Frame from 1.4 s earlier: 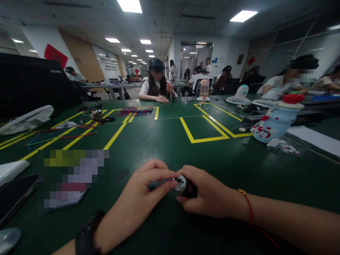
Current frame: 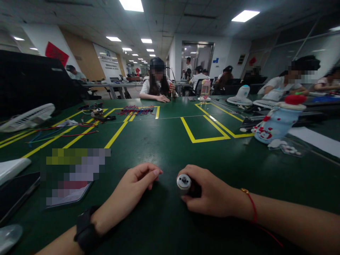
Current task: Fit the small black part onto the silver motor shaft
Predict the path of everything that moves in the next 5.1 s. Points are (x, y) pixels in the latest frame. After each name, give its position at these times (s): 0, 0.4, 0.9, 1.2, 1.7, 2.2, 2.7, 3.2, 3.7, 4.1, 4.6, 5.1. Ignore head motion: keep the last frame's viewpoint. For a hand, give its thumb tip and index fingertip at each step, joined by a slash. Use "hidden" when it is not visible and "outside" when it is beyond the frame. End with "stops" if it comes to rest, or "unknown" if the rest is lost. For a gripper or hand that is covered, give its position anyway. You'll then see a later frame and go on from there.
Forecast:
small black ring-shaped part: (184, 180) (183, 180) (177, 173) (166, 182) (166, 196) (166, 196) (166, 196) (172, 181) (179, 179) (179, 180) (180, 182) (183, 181)
left hand: (160, 170)/(161, 176) (166, 167)/(167, 172) (175, 174)/(180, 173) (163, 183)/(170, 180) (165, 196)/(174, 189) (151, 171)/(158, 166) (157, 194)/(163, 182) (168, 183)/(173, 184) (176, 181)/(186, 179) (175, 181)/(186, 176) (161, 175)/(164, 176) (159, 174)/(163, 175)
right hand: (188, 200)/(180, 186) (187, 201)/(179, 187) (184, 202)/(178, 187) (188, 199)/(182, 184) (188, 202)/(180, 186) (188, 202)/(180, 186) (189, 202)/(179, 187) (184, 201)/(177, 186) (181, 203)/(179, 190) (181, 202)/(178, 188) (185, 203)/(176, 186) (188, 201)/(179, 187)

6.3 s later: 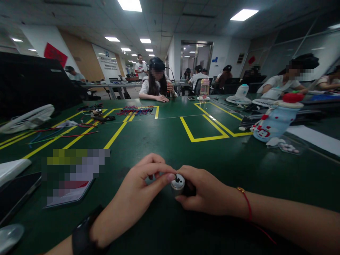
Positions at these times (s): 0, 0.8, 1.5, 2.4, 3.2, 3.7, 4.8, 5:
small black ring-shaped part: (176, 176) (169, 194) (169, 194) (172, 175) (179, 181) (182, 180) (178, 178) (173, 177)
left hand: (170, 175)/(177, 176) (164, 182)/(170, 182) (152, 165)/(155, 168) (170, 178)/(175, 176) (160, 174)/(164, 173) (157, 173)/(161, 173) (176, 179)/(184, 178) (170, 177)/(178, 174)
right hand: (181, 201)/(179, 188) (185, 200)/(177, 184) (188, 200)/(180, 185) (183, 200)/(176, 186) (183, 201)/(175, 185) (188, 201)/(179, 185) (179, 202)/(178, 185) (179, 202)/(177, 183)

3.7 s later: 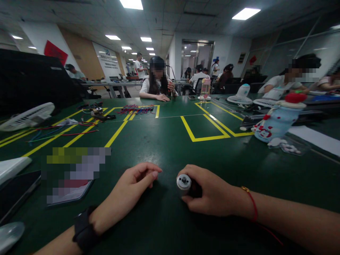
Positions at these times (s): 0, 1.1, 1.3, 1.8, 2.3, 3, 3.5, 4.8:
small black ring-shaped part: (184, 180) (180, 178) (174, 176) (171, 186) (168, 194) (168, 194) (168, 194) (178, 176)
left hand: (159, 173)/(162, 172) (177, 179)/(186, 178) (171, 177)/(180, 173) (166, 195)/(174, 192) (158, 172)/(165, 171) (155, 170)/(158, 167) (159, 187)/(165, 184) (176, 179)/(183, 176)
right hand: (189, 201)/(180, 185) (180, 202)/(179, 185) (180, 202)/(178, 183) (183, 202)/(180, 183) (184, 202)/(181, 184) (187, 200)/(184, 184) (187, 200)/(184, 184) (180, 201)/(181, 186)

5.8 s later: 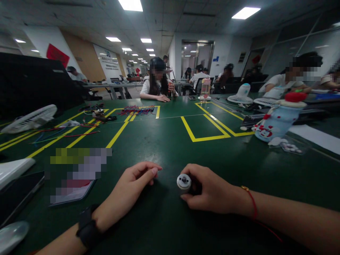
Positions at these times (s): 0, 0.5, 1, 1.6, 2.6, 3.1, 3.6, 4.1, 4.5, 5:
small black ring-shaped part: (184, 179) (181, 180) (178, 177) (169, 192) (168, 193) (169, 195) (179, 178) (178, 180) (181, 180) (183, 180)
left hand: (158, 169)/(161, 169) (167, 176)/(171, 175) (175, 178)/(181, 178) (169, 193)/(173, 195) (159, 172)/(164, 173) (168, 195)/(172, 193) (176, 181)/(184, 178) (176, 180)/(183, 176) (160, 172)/(162, 174) (162, 173)/(163, 179)
right hand: (187, 200)/(183, 184) (182, 201)/(180, 183) (180, 203)/(178, 184) (184, 202)/(181, 184) (188, 198)/(181, 183) (185, 201)/(181, 183) (179, 205)/(180, 187) (179, 205)/(180, 186) (183, 202)/(179, 184) (185, 201)/(181, 184)

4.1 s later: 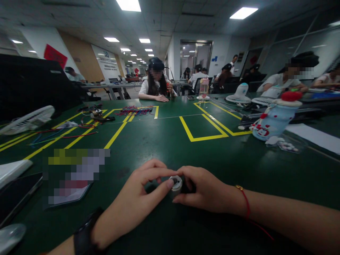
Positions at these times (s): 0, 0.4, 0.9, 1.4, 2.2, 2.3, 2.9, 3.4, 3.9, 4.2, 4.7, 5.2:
small black ring-shaped part: (175, 179) (178, 180) (180, 179) (180, 179) (180, 179) (179, 179) (176, 178) (167, 190) (165, 193) (165, 193) (165, 193) (169, 172)
left hand: (173, 180)/(180, 175) (158, 172)/(160, 174) (159, 173)/(161, 179) (160, 174)/(161, 181) (161, 176)/(163, 183) (162, 176)/(164, 182) (174, 179)/(179, 180) (165, 190)/(170, 193) (161, 179)/(167, 180) (156, 174)/(161, 175) (156, 192)/(162, 187) (167, 175)/(170, 174)
right hand: (177, 204)/(177, 185) (181, 201)/(177, 183) (183, 200)/(178, 183) (182, 201)/(178, 183) (182, 201)/(177, 183) (181, 201)/(177, 183) (178, 202)/(176, 185) (181, 201)/(177, 183) (181, 201)/(177, 183) (183, 200)/(178, 182) (184, 198)/(178, 183) (177, 203)/(174, 183)

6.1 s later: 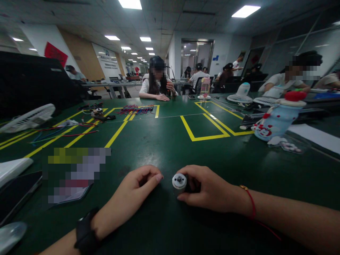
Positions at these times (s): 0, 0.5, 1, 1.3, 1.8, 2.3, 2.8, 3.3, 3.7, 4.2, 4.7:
small black ring-shaped part: (180, 179) (181, 178) (178, 178) (177, 178) (167, 189) (166, 193) (166, 193) (166, 193) (166, 181) (175, 177) (175, 181)
left hand: (163, 175)/(163, 183) (162, 174)/(162, 183) (170, 178)/(171, 173) (176, 179)/(181, 178) (166, 191)/(172, 189) (161, 178)/(168, 176) (159, 174)/(156, 188) (164, 189)/(165, 189) (164, 181)/(168, 185) (170, 177)/(176, 180) (167, 177)/(172, 177)

